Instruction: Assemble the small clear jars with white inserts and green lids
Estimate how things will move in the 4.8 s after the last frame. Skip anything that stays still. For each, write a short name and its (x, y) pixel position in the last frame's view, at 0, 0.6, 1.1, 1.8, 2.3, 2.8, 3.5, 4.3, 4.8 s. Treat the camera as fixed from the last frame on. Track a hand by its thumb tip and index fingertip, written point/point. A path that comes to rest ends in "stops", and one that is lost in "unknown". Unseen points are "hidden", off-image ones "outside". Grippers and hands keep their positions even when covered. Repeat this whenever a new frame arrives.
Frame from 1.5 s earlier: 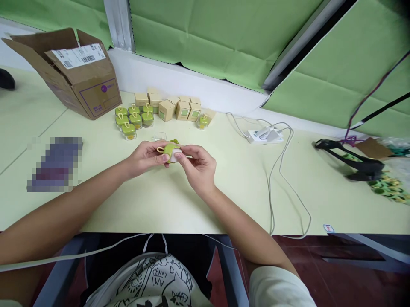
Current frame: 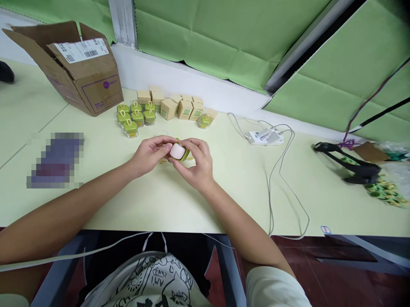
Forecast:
green lid with yellow loop: (183, 153) (184, 153) (169, 148) (167, 153) (196, 139) (192, 146) (190, 150) (196, 137) (201, 129)
white insert: (177, 151) (178, 151) (170, 150) (158, 149) hidden hidden hidden hidden hidden
small clear jar: hidden hidden hidden hidden (189, 154) (189, 154) (189, 154) (195, 142) (200, 134)
left hand: (177, 146)/(178, 144) (176, 144)/(178, 144) (168, 140)/(176, 139) (177, 146)/(178, 145) (170, 141)/(166, 138) (167, 143)/(165, 140) stops
right hand: (173, 158)/(177, 143) (171, 159)/(176, 142) (176, 154)/(177, 150) (177, 153)/(177, 155) (204, 133)/(205, 137) (196, 141)/(198, 143) (194, 148)/(193, 148) (196, 144)/(194, 136) (197, 125)/(198, 117)

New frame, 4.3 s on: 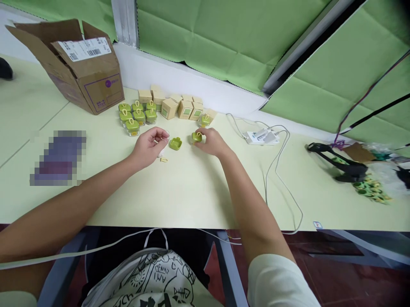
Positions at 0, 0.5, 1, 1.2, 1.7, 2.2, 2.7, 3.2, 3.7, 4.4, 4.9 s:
green lid with yellow loop: (197, 136) (201, 128) (206, 120) stops
small clear jar: (195, 141) (200, 133) (205, 125) stops
green lid: (175, 143) (175, 143) (175, 143) (175, 143) (175, 143) (175, 143) (176, 138) (171, 142) (169, 147) stops
small yellow loop: (163, 159) (163, 159) (163, 159) (163, 159) (170, 153) (177, 147) (176, 143) (173, 145) (173, 147) (178, 143) (176, 142)
left hand: (170, 142)/(167, 138) (168, 141)/(165, 139) (155, 131)/(154, 126) (155, 133)/(155, 127) (160, 139)/(161, 136) (161, 140)/(162, 138) (165, 147)/(170, 133) (169, 149)/(177, 135) (174, 155)/(179, 139) (169, 152)/(175, 140) (169, 153)/(175, 140)
right hand: (196, 143)/(194, 136) (196, 125)/(197, 117) (178, 144)/(176, 137) (177, 149)/(177, 140) (163, 162)/(163, 163) (173, 146)/(176, 148) (180, 141)/(182, 144) (175, 146)/(177, 147) (174, 147)/(177, 149) (175, 144)/(181, 144) (176, 144)/(177, 141)

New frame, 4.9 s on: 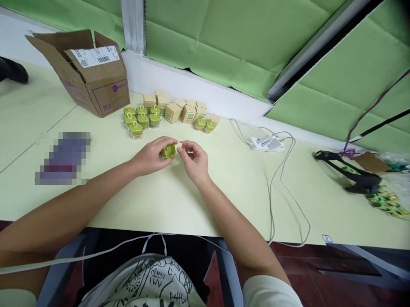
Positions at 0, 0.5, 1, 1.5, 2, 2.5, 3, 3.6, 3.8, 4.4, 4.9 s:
small yellow loop: (179, 146) (178, 146) (178, 147) (177, 146) (176, 151) hidden hidden hidden (172, 152) (173, 152) hidden
left hand: (171, 156)/(178, 144) (170, 157)/(178, 145) (171, 157)/(178, 146) (172, 156)/(177, 145) (170, 158)/(178, 147) (169, 159)/(180, 151) (171, 157)/(181, 152) (170, 156)/(180, 148) stops
right hand: (178, 148)/(180, 145) (177, 148)/(179, 145) (176, 148)/(178, 148) (177, 149)/(178, 146) (176, 153)/(173, 152) (175, 155)/(171, 155) (172, 156)/(169, 155) (173, 155)/(166, 154) (176, 152)/(173, 151) (172, 151)/(178, 149) (171, 151)/(178, 150)

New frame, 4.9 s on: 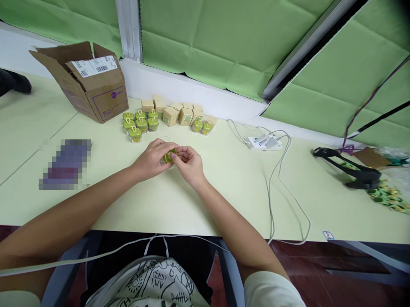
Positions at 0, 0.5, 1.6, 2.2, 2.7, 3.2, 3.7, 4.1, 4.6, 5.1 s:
green lid: (168, 157) (169, 158) (171, 160) (171, 160) (159, 142) (157, 139) (163, 146) (163, 147) (164, 149) (165, 150)
white insert: hidden hidden hidden hidden (161, 159) (165, 156) (176, 147) (176, 147) (188, 146) (181, 148)
left hand: (171, 159)/(178, 151) (170, 161)/(180, 153) (177, 164)/(181, 155) (178, 165)/(182, 153) (168, 147)/(166, 134) (165, 144)/(162, 130) (168, 152)/(170, 139) (170, 153)/(171, 139) stops
right hand: (169, 154)/(176, 152) (170, 155)/(177, 154) (167, 158)/(182, 154) (168, 160)/(181, 153) (173, 152)/(175, 149) (163, 160)/(164, 151) (177, 151)/(181, 143) (177, 152)/(182, 143) (192, 139)/(189, 142) (184, 140)/(185, 144)

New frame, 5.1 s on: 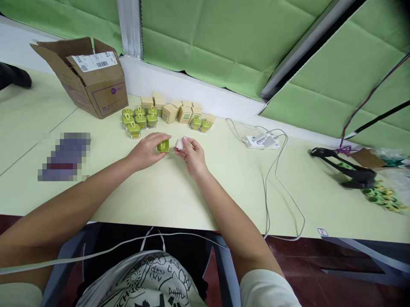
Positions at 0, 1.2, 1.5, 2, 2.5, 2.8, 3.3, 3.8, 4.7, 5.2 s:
green lid: (163, 146) (165, 150) (165, 151) (165, 152) (165, 152) (165, 152) stops
white insert: (179, 144) (170, 146) (170, 147) (170, 147) (169, 147) stops
right hand: (182, 136)/(183, 140) (169, 147)/(172, 141) (169, 148)/(172, 142) (168, 148)/(172, 143) (169, 149)/(172, 143) (168, 150)/(171, 144) (166, 152)/(170, 145) (165, 152)/(167, 147) (165, 153)/(164, 148) (165, 153)/(167, 146)

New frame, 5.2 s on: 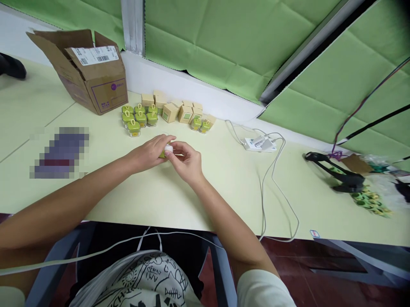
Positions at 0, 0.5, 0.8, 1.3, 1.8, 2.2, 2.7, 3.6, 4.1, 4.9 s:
green lid: (163, 154) (163, 154) (161, 152) (163, 149) (167, 149) (171, 147) (174, 146) (178, 145) (180, 143) (174, 146)
white insert: (168, 149) (169, 149) (168, 150) (166, 149) (166, 149) (166, 146) (167, 146) (171, 145) (174, 142) (169, 148)
left hand: (170, 156)/(176, 141) (172, 156)/(177, 141) (177, 156)/(177, 144) (176, 156)/(175, 137) (179, 161)/(177, 141) (178, 157)/(175, 141) (178, 156)/(176, 137) (169, 143)/(165, 121) (168, 144)/(166, 126) (164, 148)/(163, 130)
right hand: (165, 152)/(168, 146) (163, 153)/(171, 142) (170, 148)/(170, 144) (168, 149)/(170, 144) (173, 145)/(168, 147) (170, 146)/(170, 150) (174, 143)/(174, 147) (176, 143)/(176, 148) stops

